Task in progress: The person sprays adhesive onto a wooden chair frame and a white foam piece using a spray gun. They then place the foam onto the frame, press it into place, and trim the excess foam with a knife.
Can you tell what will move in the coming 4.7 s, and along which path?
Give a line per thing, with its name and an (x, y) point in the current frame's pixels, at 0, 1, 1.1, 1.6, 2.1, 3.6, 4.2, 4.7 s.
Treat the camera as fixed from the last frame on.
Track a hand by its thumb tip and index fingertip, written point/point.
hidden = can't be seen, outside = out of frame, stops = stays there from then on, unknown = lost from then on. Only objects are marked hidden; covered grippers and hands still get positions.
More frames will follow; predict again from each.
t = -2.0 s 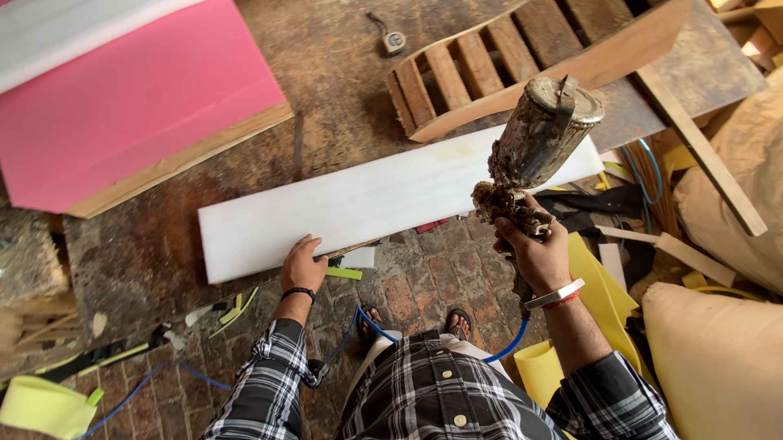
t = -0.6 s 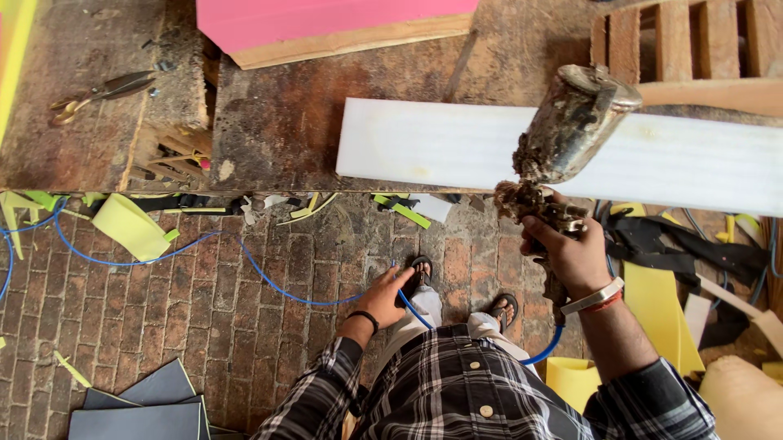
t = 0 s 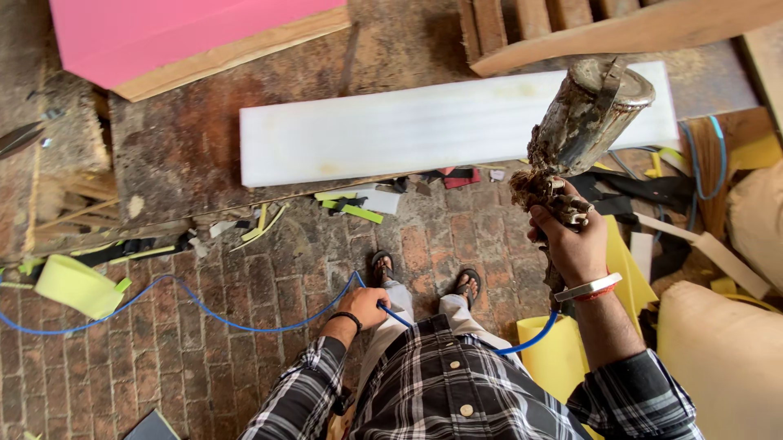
metal spray gun: (575, 144) outside outside (720, 117) (736, 131) (692, 113) (582, 99) (589, 70)
blue air hose: (391, 314) (482, 287) (481, 284) (435, 278) (440, 264) (428, 267) (392, 267) (381, 256)
left hand: (383, 313)/(384, 308) (456, 286)/(453, 278) (453, 282)/(451, 274) (423, 283)/(420, 272) (429, 265)/(429, 255) (412, 267)/(411, 257) (386, 270)/(383, 260) (374, 258)/(371, 250)
right hand: (535, 208)/(546, 180) (760, 197)/(775, 181) (750, 192)/(767, 173) (648, 189)/(653, 174) (657, 201)/(665, 183) (630, 181)/(632, 167) (554, 174)/(560, 152) (541, 153)/(546, 133)

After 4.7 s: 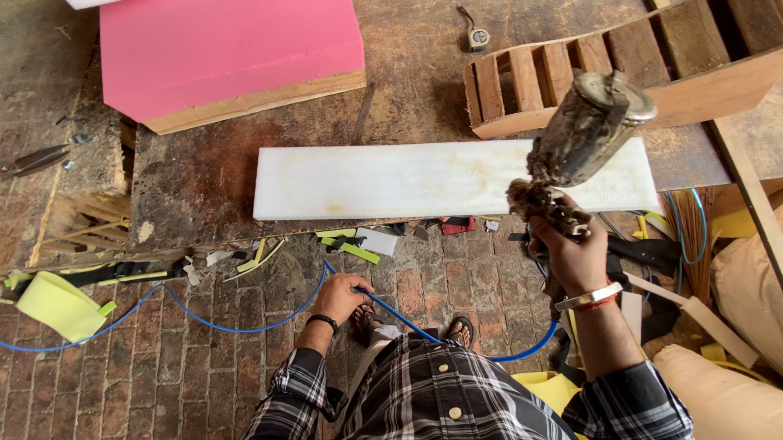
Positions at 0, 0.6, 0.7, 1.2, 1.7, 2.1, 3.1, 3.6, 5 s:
metal spray gun: (575, 153) (489, 147) (482, 146) (402, 148) (442, 174) (511, 197) (704, 219) outside (450, 166)
blue air hose: (379, 302) (349, 298) (345, 298) (314, 300) (330, 299) (338, 302) (415, 298) (452, 314) (275, 315)
left hand: (370, 302)/(369, 294) (346, 302)/(343, 293) (341, 300)/(339, 291) (318, 304)/(315, 292) (334, 306)/(330, 293) (342, 307)/(339, 293) (408, 302)/(409, 280) (438, 315)/(437, 291) (280, 321)/(273, 303)
right hand: (533, 219)/(537, 202) (475, 215)/(486, 184) (468, 215)/(478, 186) (409, 214)/(415, 186) (444, 236)/(461, 208) (486, 257)/(500, 233) (627, 271)/(641, 248) (712, 275)/(730, 255) (444, 225)/(452, 213)

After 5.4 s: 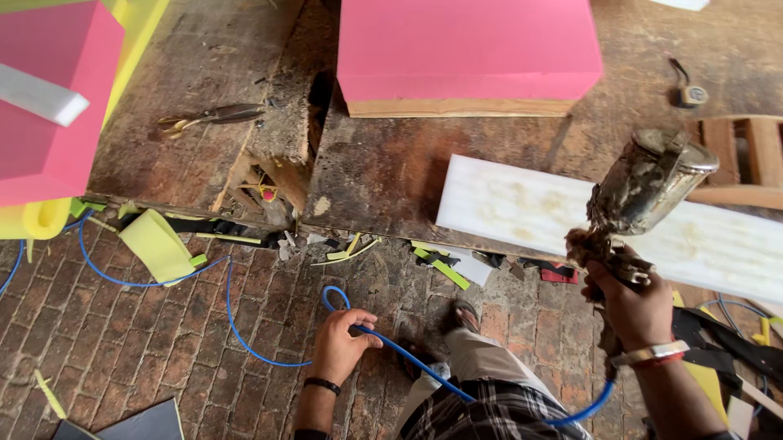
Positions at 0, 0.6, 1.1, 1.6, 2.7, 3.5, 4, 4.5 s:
metal spray gun: (636, 202) (354, 107) (337, 107) (311, 112) stops
blue air hose: (379, 337) (284, 278) (265, 236) (279, 210) stops
left hand: (381, 342)/(371, 318) (234, 302)/(221, 289) (232, 261)/(228, 253) (261, 207)/(267, 205) (341, 224)/(349, 221) (374, 157)/(387, 101) (373, 160)/(386, 104) (358, 156)/(370, 103)
right hand: (591, 262)/(596, 249) (346, 156)/(363, 156) (320, 142)/(347, 127) (374, 153)/(370, 146) (443, 268)/(449, 234) (388, 133)/(395, 137) (362, 84)/(406, 57) (377, 301)/(400, 297)

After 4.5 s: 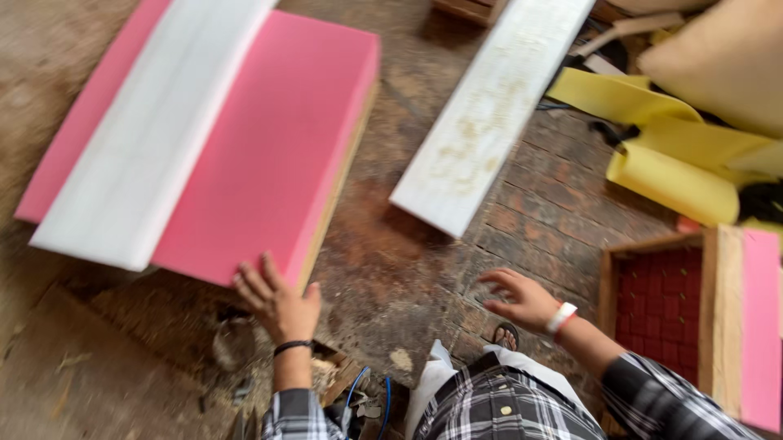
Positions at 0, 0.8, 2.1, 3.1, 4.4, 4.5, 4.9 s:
long white foam strip: (499, 92) (499, 92) (498, 46) (463, 98) outside outside outside
left hand: (313, 286)/(260, 254) (488, 275)/(469, 250) (422, 208)/(395, 194) (353, 240)/(349, 255) (344, 123)/(344, 132) (351, 125)/(350, 133) (381, 137)/(362, 138)
right hand: (486, 305)/(481, 281) (729, 380)/(726, 374) (533, 143)/(524, 144) outside/(519, 11) outside outside outside

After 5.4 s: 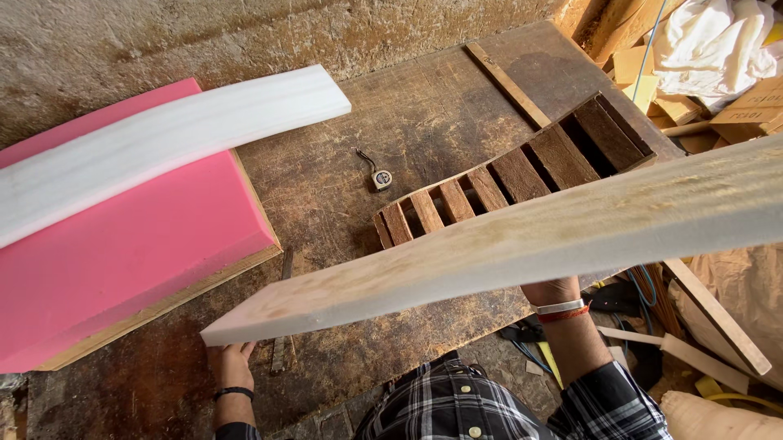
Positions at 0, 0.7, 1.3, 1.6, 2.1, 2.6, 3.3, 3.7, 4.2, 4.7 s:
long white foam strip: (495, 251) (458, 253) (461, 204) (473, 204) (487, 189) (476, 209) (444, 202) (432, 196) (415, 210) (406, 227)
left hand: (242, 329)/(218, 319) (367, 304)/(331, 304) (390, 270)/(327, 237) (400, 277)/(346, 222) (397, 270)/(350, 206) (291, 297)/(232, 295) (221, 298)/(223, 296) (195, 285)/(203, 290) (159, 291)/(163, 296) (157, 284)/(164, 290)
right hand: (555, 236)/(532, 216) (526, 255)/(491, 222) (494, 235)/(485, 238) (504, 247)/(494, 251) (499, 256)/(496, 256) (525, 248)/(509, 249) (631, 189)/(635, 182) (690, 98)/(697, 103) (667, 89)/(663, 104) (625, 126)/(632, 141)

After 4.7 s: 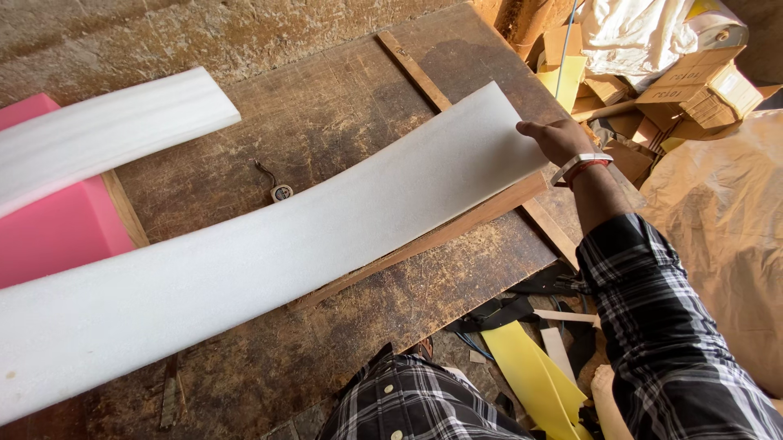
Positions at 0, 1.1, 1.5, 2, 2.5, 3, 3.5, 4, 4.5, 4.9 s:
long white foam strip: (294, 251) (303, 252) (308, 255) (294, 255) (310, 248) (310, 243) (324, 243) (339, 234) stops
left hand: outside/(15, 346) (26, 339)/(27, 361) (22, 346)/(21, 361) outside (6, 340)/(20, 349) outside (42, 349)/(37, 372) (98, 345)/(98, 370) (291, 255)/(266, 231) (287, 256)/(268, 234)
right hand: (520, 126)/(532, 138) (500, 156)/(485, 104) (453, 186)/(450, 135) (459, 180)/(452, 139) (442, 195)/(440, 146) (406, 202)/(414, 150) (410, 217)/(409, 155) (352, 236)/(354, 183) (343, 242)/(347, 187) (340, 244)/(347, 186)

